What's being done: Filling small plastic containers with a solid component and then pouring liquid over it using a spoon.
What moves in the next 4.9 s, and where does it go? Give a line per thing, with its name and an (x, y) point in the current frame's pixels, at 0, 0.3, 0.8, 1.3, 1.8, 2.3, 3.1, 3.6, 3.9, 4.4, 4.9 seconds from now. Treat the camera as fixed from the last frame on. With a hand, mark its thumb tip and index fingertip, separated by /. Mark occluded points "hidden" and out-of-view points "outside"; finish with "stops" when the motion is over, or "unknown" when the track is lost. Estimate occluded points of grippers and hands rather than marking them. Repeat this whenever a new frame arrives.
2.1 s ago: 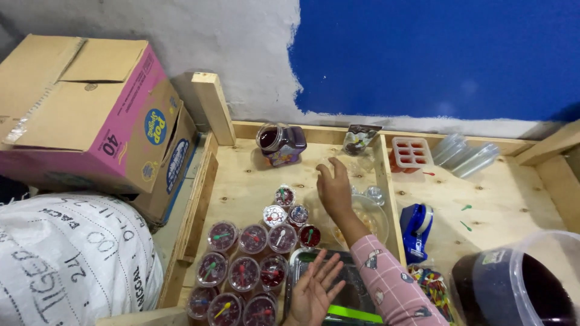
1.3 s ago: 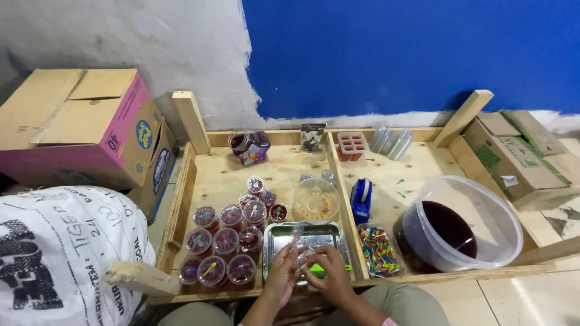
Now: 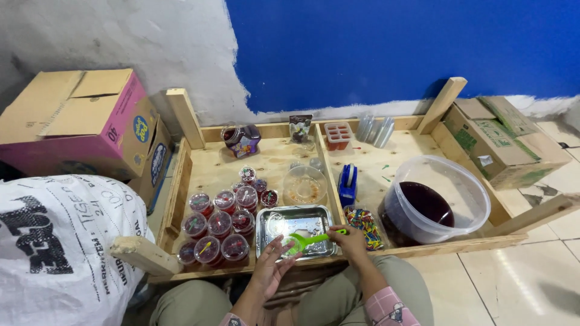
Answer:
green plastic ladle: (314, 239) (346, 216) (447, 186) (425, 210) (425, 201) (427, 197) (431, 191) (422, 207) (424, 208) (426, 196) (427, 211)
right hand: (329, 234)/(330, 230) (377, 214)/(371, 213) (462, 188)/(465, 188) (420, 217)/(424, 211) (449, 189)/(441, 195) (421, 215)/(424, 207) (444, 193)/(446, 189) (419, 217)/(420, 209) (424, 200)/(424, 209) (423, 204)/(427, 199) (423, 199)/(426, 212)

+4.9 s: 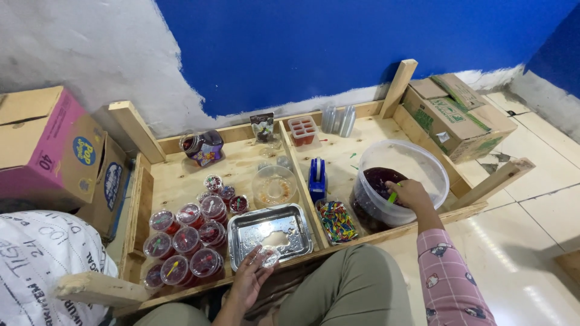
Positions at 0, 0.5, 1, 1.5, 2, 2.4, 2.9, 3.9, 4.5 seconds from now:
small clear plastic cup with lid: (269, 256) (269, 256) (267, 257) (267, 257) (263, 256) (256, 255) (253, 252) stops
green plastic ladle: (393, 196) (387, 178) (394, 195) (410, 189) (410, 172) (330, 196) (289, 227) (266, 248) (293, 229)
left hand: (258, 258)/(259, 248) (258, 257)/(259, 248) (259, 258)/(258, 248) (257, 257)/(258, 247) (249, 256)/(254, 244) (246, 255)/(251, 243) (246, 253)/(244, 240) stops
right hand: (388, 184)/(393, 196) (387, 187)/(390, 183) (389, 181)/(397, 196) (448, 172)/(434, 180) (458, 155)/(440, 165) (369, 172)/(358, 184) (319, 205)/(312, 216) (281, 266)/(281, 261) (330, 231)/(319, 227)

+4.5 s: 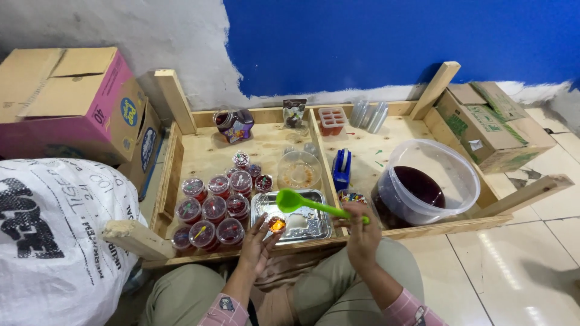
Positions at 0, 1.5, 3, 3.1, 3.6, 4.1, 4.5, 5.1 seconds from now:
green plastic ladle: (319, 206) (452, 182) (310, 211) (308, 211) (306, 212) (308, 216) (321, 214) (294, 222)
right hand: (355, 213)/(344, 208) (495, 183)/(487, 183) (336, 213)/(330, 215) (334, 216)/(328, 214) (328, 235)/(324, 230) (338, 224)/(331, 222) (345, 199)/(339, 202) (313, 217)/(326, 202)

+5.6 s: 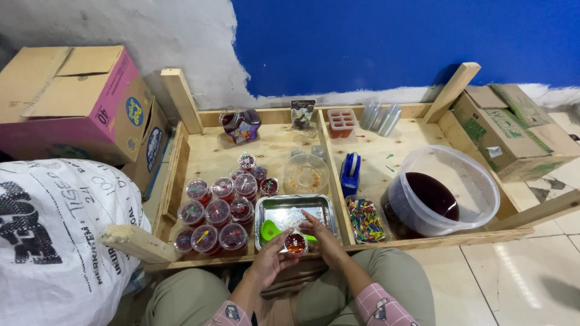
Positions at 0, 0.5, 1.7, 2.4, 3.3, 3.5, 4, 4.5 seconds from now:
right hand: (316, 220)/(303, 211) (304, 236)/(302, 239) (298, 242)/(296, 231) (297, 246)/(295, 233) (298, 243)/(295, 229) (299, 236)/(293, 225) (298, 232)/(294, 224) (302, 230)/(300, 225)

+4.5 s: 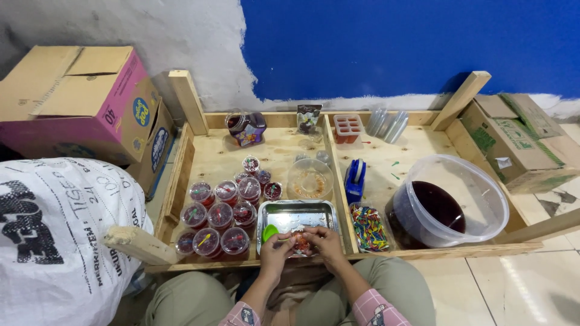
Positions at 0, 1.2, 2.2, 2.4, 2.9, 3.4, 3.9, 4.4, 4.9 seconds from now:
right hand: (306, 235)/(304, 231) (305, 232)/(298, 231) (304, 235)/(301, 236) (302, 236)/(295, 237) (301, 246)/(296, 229) (305, 242)/(302, 228) (305, 233)/(297, 232) (307, 233)/(302, 224) (309, 231)/(304, 223)

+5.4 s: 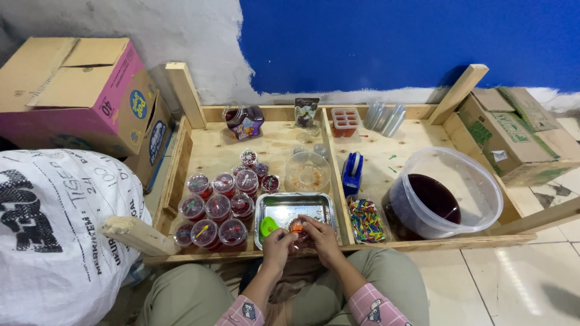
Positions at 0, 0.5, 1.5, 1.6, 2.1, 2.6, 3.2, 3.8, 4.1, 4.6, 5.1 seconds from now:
tiny plastic spoon: hidden hidden hidden hidden hidden hidden (324, 218) (298, 231) (295, 231) hidden hidden
left hand: (295, 236)/(293, 240) (292, 229)/(289, 241) (286, 229)/(290, 222) (284, 227)/(289, 221) (282, 225)/(286, 218) (282, 224)/(286, 219) (286, 227)/(289, 221) (289, 229)/(292, 223) (289, 229)/(292, 223) (289, 229)/(288, 227) (291, 231)/(287, 228)
right hand: (304, 225)/(298, 217) (306, 221)/(297, 220) (343, 214)/(344, 207) (358, 212)/(360, 204) (368, 231)/(368, 227) (367, 228)/(368, 221) (329, 215)/(328, 211) (304, 236)/(301, 230) (302, 238)/(298, 232) (302, 244)/(295, 236) (306, 240)/(297, 231)

